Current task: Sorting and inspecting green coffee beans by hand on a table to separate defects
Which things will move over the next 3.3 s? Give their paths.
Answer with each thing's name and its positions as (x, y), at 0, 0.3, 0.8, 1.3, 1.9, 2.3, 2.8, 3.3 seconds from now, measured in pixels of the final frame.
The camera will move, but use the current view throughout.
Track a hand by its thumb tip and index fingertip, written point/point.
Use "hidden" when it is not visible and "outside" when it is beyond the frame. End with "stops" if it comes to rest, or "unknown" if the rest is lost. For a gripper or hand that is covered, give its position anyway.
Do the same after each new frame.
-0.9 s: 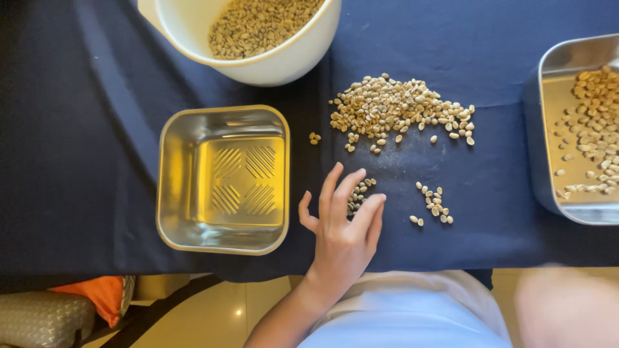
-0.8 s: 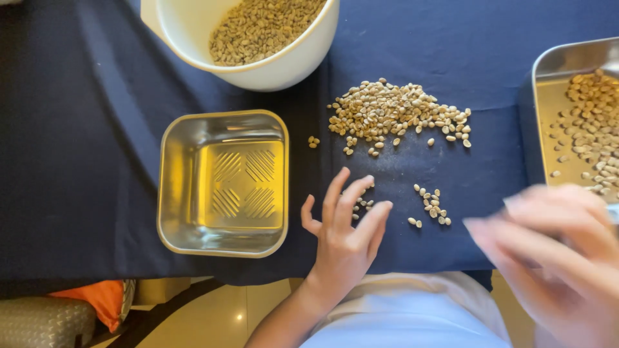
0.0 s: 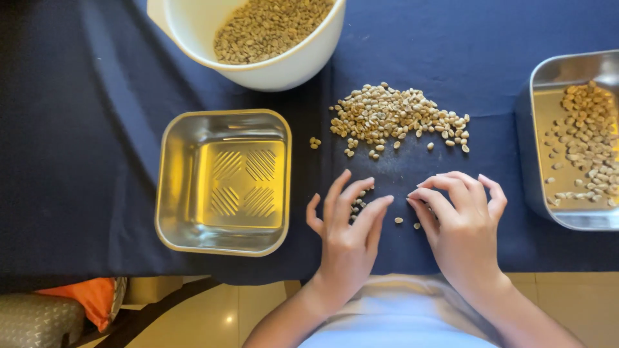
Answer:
small round coffee bean: (417, 225) (417, 225) (417, 225) (417, 225) (417, 225) (417, 225) (412, 218) (409, 214)
left hand: (381, 206)/(391, 201) (393, 213)/(395, 214) (400, 211)/(398, 218) (381, 203)/(389, 198) (381, 206)/(388, 200) (406, 198)/(406, 202) (385, 195)/(388, 195) (400, 207)/(404, 202)
right hand: (415, 198)/(415, 197) (443, 192)/(443, 194) (422, 204)/(418, 198) (407, 201)/(408, 200) (402, 214)/(405, 211) (553, 168)/(559, 155) (414, 221)/(415, 219) (452, 207)/(445, 194)

